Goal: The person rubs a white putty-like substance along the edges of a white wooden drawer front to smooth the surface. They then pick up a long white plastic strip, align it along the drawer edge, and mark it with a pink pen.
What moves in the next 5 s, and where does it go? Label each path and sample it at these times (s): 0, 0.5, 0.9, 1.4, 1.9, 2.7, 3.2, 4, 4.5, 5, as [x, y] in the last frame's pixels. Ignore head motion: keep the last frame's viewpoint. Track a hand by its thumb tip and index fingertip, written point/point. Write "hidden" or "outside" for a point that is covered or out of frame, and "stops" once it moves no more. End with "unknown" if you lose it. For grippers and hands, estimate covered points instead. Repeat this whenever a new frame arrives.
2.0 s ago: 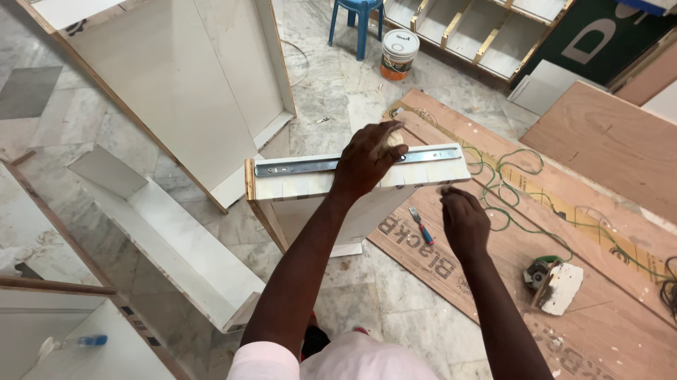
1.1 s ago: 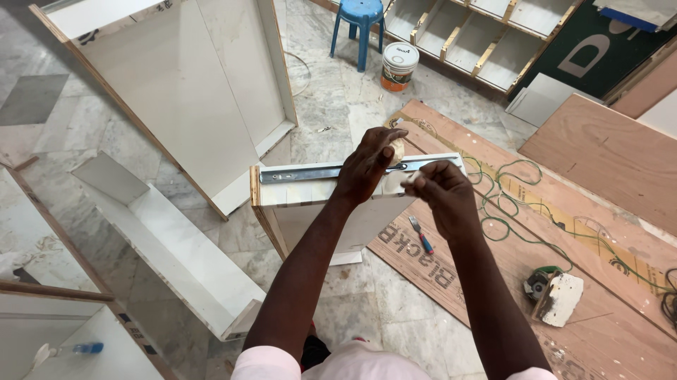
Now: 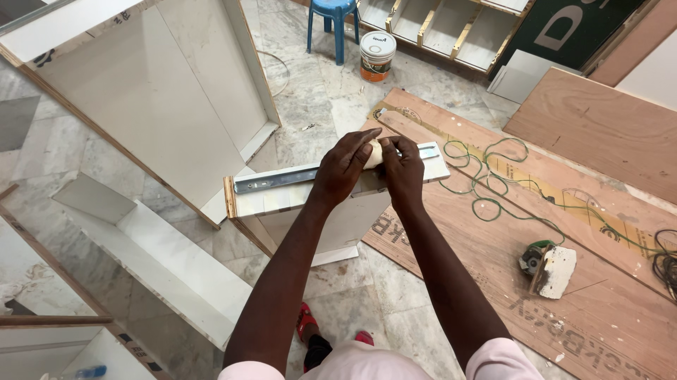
cream ball of crumpled masking tape: [372, 154] [370, 151] [371, 154] [372, 154] [373, 154] [372, 152] [369, 148] [368, 147] [364, 141] [356, 146]
left hand: [368, 145]/[376, 130] [376, 146]/[365, 134] [368, 145]/[379, 132] [371, 146]/[379, 136] [372, 146]/[379, 136] [372, 145]/[378, 134] [379, 150]/[377, 132] [362, 161]/[372, 127] [374, 156]/[357, 123] [376, 152]/[361, 121]
right hand: [384, 141]/[382, 145] [442, 157]/[435, 155] [437, 171]/[431, 165] [438, 170]/[428, 164] [439, 170]/[429, 164] [453, 166]/[454, 163] [477, 154]/[463, 163] [451, 142]/[454, 143] [376, 153]/[379, 135] [369, 160]/[367, 136]

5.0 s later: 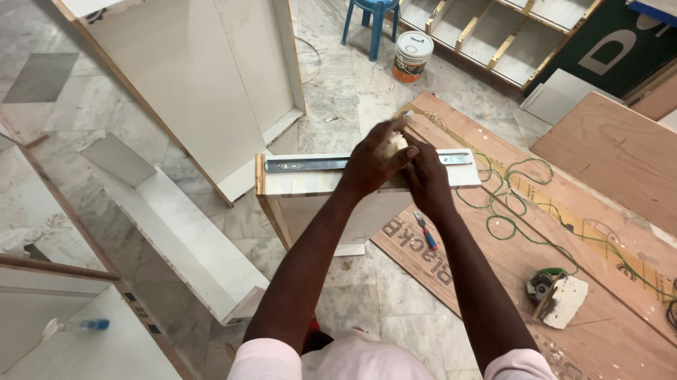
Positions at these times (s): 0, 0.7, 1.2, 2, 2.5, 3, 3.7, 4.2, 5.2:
cream ball of crumpled masking tape: [396, 144] [386, 138] [394, 142] [404, 145] [406, 146] [404, 144] [399, 141] [399, 152] [408, 158]
left hand: [416, 153]/[404, 119] [408, 146]/[392, 124] [406, 157]/[400, 124] [415, 162]/[409, 129] [416, 162]/[409, 128] [417, 161]/[408, 128] [413, 149]/[406, 122] [392, 135]/[415, 129] [403, 154]/[415, 132]
right hand: [405, 160]/[407, 135] [464, 176]/[459, 171] [453, 175]/[449, 167] [452, 174]/[456, 169] [465, 176]/[473, 171] [457, 189]/[463, 187] [429, 207]/[433, 196] [351, 266]/[353, 263] [423, 152]/[420, 154]

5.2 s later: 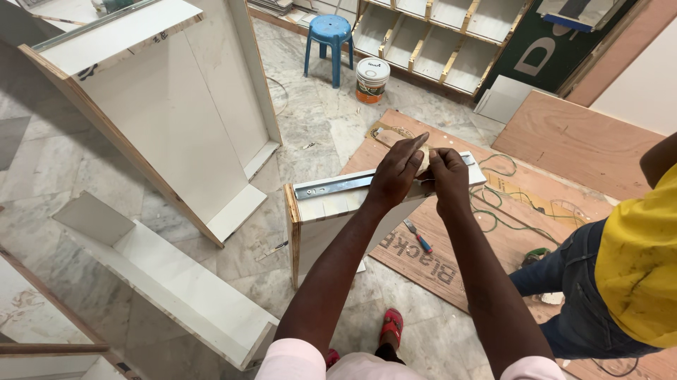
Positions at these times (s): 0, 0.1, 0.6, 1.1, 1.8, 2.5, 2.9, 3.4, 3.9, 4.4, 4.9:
cream ball of crumpled masking tape: [421, 158] [422, 157] [423, 161] [415, 151] [416, 141] [422, 145] [411, 145] [410, 140] [411, 146] [414, 146] [417, 153]
left hand: [420, 154]/[426, 134] [417, 157]/[422, 133] [417, 170]/[430, 145] [433, 166]/[407, 138] [431, 153]/[416, 120] [429, 149]/[425, 132] [423, 149]/[416, 129] [415, 150]/[411, 121] [404, 136]/[414, 123] [420, 150]/[418, 125] [415, 147]/[422, 129]
right hand: [432, 152]/[428, 154] [433, 150]/[429, 151] [432, 151]/[431, 148] [441, 180]/[438, 173] [439, 168]/[438, 163] [434, 169]/[438, 168] [443, 172]/[448, 176] [427, 211]/[431, 209] [399, 227]/[399, 230] [446, 156]/[441, 158] [429, 148]/[428, 152]

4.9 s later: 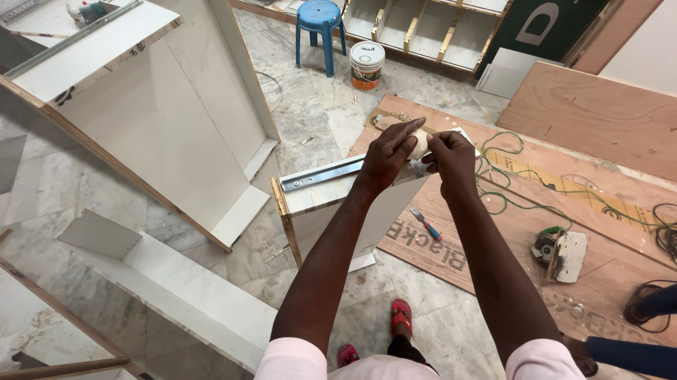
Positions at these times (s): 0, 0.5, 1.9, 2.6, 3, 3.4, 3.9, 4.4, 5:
cream ball of crumpled masking tape: [418, 144] [400, 129] [395, 128] [398, 125] [400, 126] [406, 128] [408, 133] [408, 134] [391, 127]
left hand: [416, 138]/[422, 118] [411, 131]/[388, 117] [408, 128]/[395, 111] [393, 126]/[396, 103] [384, 118]/[398, 100] [399, 124]/[402, 100] [416, 141]/[411, 112] [421, 141]/[406, 120] [405, 122]/[392, 105]
right hand: [430, 137]/[430, 141] [429, 153]/[425, 150] [413, 168]/[416, 163] [375, 228]/[373, 229] [422, 184]/[420, 181] [431, 149]/[428, 147] [436, 130]/[436, 129] [434, 134]/[437, 123] [411, 158]/[407, 141]

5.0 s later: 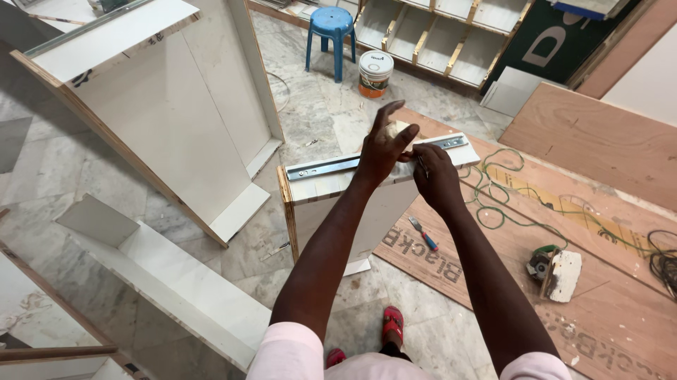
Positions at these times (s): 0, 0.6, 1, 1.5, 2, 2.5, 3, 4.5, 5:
cream ball of crumpled masking tape: [400, 134] [320, 146] [320, 144] [319, 141] [319, 141] [319, 138] [312, 134] [318, 143] [312, 142]
left hand: [414, 129]/[401, 113] [339, 153]/[320, 134] [340, 151]/[321, 134] [337, 146]/[317, 128] [335, 148]/[319, 128] [329, 139]/[324, 126] [315, 128]/[322, 117] [332, 160]/[323, 118] [337, 159]/[309, 127]
right hand: [416, 166]/[414, 149] [408, 164]/[401, 160] [400, 163]/[395, 158] [402, 161]/[398, 157] [391, 161]/[396, 158] [403, 163]/[404, 164] [371, 207]/[371, 203] [331, 129]/[330, 135] [379, 141]/[372, 139]

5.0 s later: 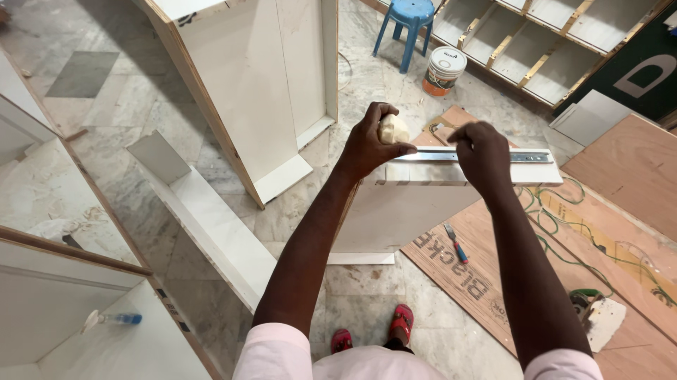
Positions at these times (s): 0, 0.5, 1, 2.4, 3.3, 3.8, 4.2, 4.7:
cream ball of crumpled masking tape: [394, 130] [396, 133] [390, 127] [385, 117] [392, 124] [389, 123] [395, 127] [387, 127]
left hand: [417, 153]/[393, 114] [418, 150]/[393, 121] [406, 126]/[405, 110] [397, 120]/[393, 105] [382, 111]/[405, 103] [401, 129]/[400, 100] [395, 126]/[405, 108] [389, 127]/[392, 103]
right hand: [461, 143]/[452, 140] [439, 170]/[434, 163] [442, 168]/[435, 161] [431, 208]/[436, 204] [422, 164]/[421, 166] [431, 129]/[429, 132] [419, 119]/[417, 123] [396, 116]/[396, 119]

